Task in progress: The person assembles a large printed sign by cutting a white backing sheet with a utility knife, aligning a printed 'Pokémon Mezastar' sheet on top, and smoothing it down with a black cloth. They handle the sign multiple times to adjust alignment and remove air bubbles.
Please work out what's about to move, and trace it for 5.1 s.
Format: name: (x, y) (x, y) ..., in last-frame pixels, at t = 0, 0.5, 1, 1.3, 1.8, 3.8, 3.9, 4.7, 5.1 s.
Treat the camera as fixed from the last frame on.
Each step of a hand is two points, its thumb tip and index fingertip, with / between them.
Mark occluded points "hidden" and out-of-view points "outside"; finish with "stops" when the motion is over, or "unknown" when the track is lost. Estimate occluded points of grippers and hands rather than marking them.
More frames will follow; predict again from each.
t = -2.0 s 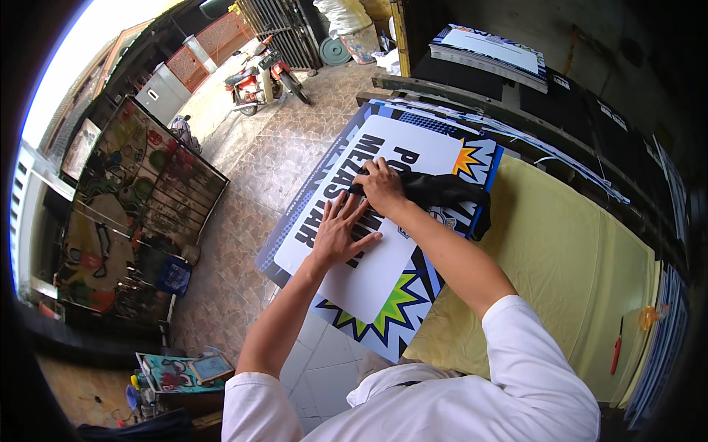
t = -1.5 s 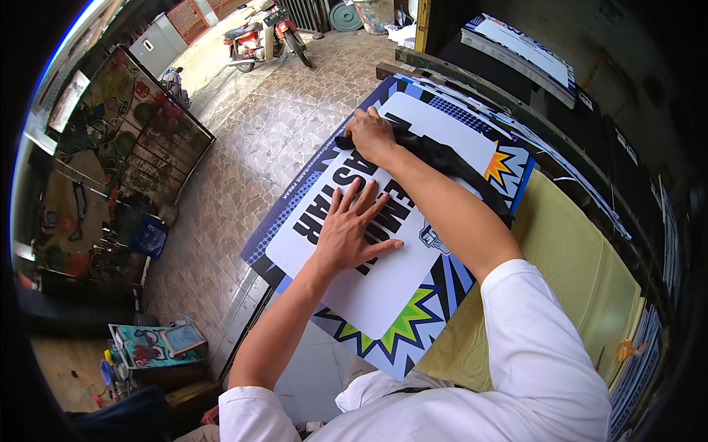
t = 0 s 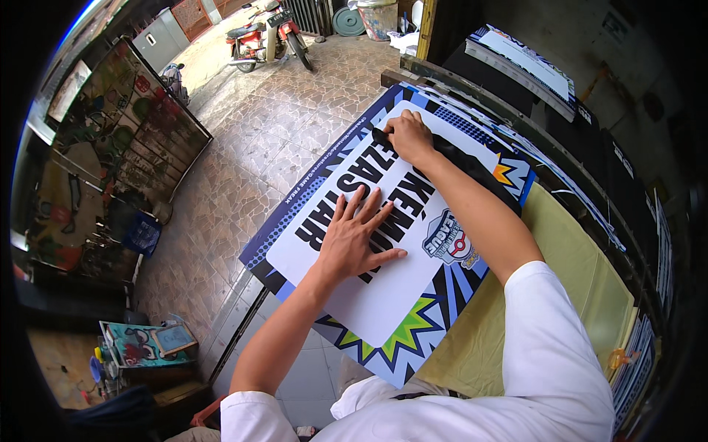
black cloth: (459, 160) (440, 174) (477, 174) (467, 186) (446, 189) (443, 158) (444, 158) (445, 165) (445, 159)
right hand: (390, 135)/(388, 130) (366, 169)/(363, 166) (418, 133)/(419, 130) (401, 150)/(398, 149) (362, 166)/(361, 168) (356, 132)/(357, 126) (357, 134)/(359, 127) (361, 159)/(371, 147) (363, 158)/(375, 144)

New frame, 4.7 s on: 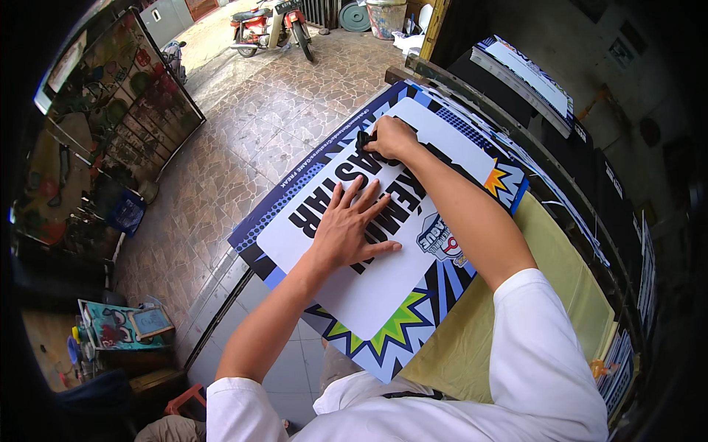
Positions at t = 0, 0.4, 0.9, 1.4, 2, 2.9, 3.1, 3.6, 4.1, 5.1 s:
black cloth: (448, 166) (448, 159) (447, 167) (445, 157) (448, 167) (458, 152) (461, 147) (452, 160) (433, 152) (477, 188)
right hand: (365, 149)/(376, 139) (368, 148)/(380, 137) (362, 156)/(378, 144) (362, 145)/(380, 133) (355, 151)/(372, 139) (386, 116)/(402, 114) (391, 118)/(407, 115) (359, 140)/(379, 130) (357, 145)/(378, 130) (406, 155)/(423, 152)

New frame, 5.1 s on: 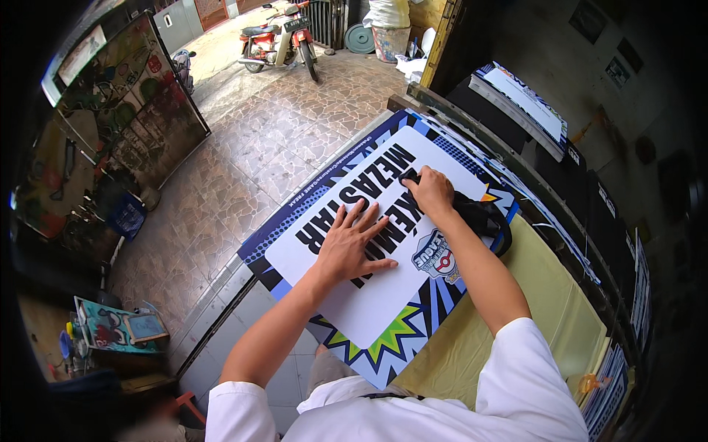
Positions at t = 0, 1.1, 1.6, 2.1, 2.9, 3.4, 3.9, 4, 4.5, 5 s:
black cloth: (470, 212) (480, 247) stops
left hand: (393, 266)/(386, 217) (379, 192)/(360, 168) (379, 190)/(358, 170) (378, 186)/(354, 166) (383, 194)/(364, 168) (367, 182)/(353, 160) (364, 182)/(351, 153) (364, 191)/(355, 166) (354, 204)/(351, 174) (359, 197)/(355, 165)
right hand: (405, 181)/(421, 178) (427, 216)/(439, 213) stops

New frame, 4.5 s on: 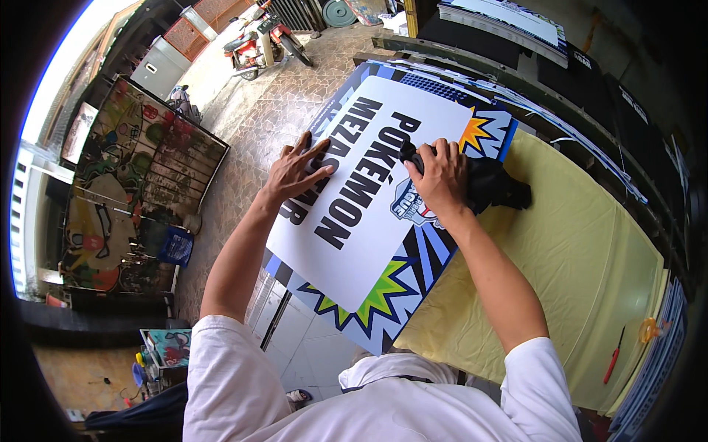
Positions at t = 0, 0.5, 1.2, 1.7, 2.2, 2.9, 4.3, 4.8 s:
left hand: (332, 170)/(325, 142) (334, 161)/(326, 133) (338, 130)/(297, 127) (335, 127)/(315, 143) (329, 124)/(314, 142) (323, 121)/(311, 134) (326, 127)/(312, 143) (321, 123)/(312, 139)

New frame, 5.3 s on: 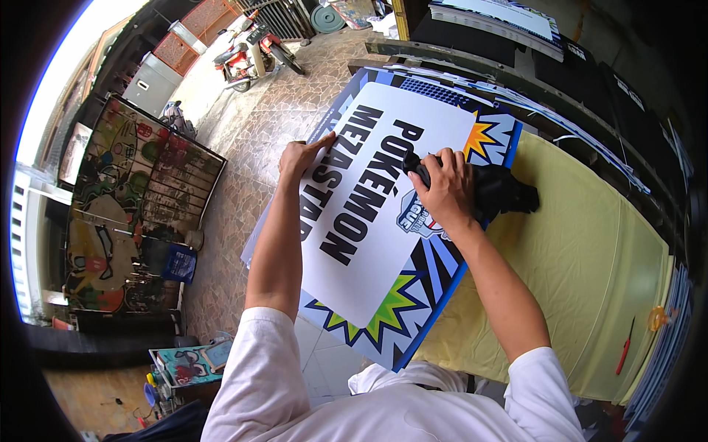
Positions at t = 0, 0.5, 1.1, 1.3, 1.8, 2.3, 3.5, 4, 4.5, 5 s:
black cloth: (488, 188) (489, 188) (490, 188) (489, 188) (486, 188) (488, 185) (489, 186) (460, 178) (339, 224) (322, 199)
left hand: (332, 137)/(310, 159) (324, 135)/(307, 156) (326, 139)/(310, 153) (331, 143)/(315, 157) (315, 131)/(308, 152) (394, 172)/(363, 132) (338, 392)/(333, 398) (305, 334)/(295, 327) (432, 313)/(400, 274) (431, 312)/(399, 273)

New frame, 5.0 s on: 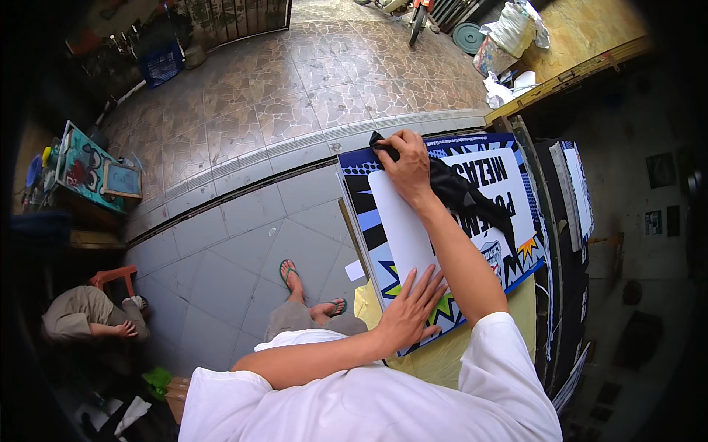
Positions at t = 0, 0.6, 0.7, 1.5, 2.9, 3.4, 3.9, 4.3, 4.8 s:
black cloth: (454, 190) (455, 207) (456, 206) (450, 205) (515, 246) (506, 289) (519, 271) stops
right hand: (379, 152)/(383, 145) (376, 161)/(381, 154) (375, 163)/(379, 156) (373, 156)/(379, 149) (490, 191)/(498, 190) (522, 252)/(527, 253) (515, 231)/(520, 232) (502, 231)/(508, 232) (503, 233)/(510, 234)

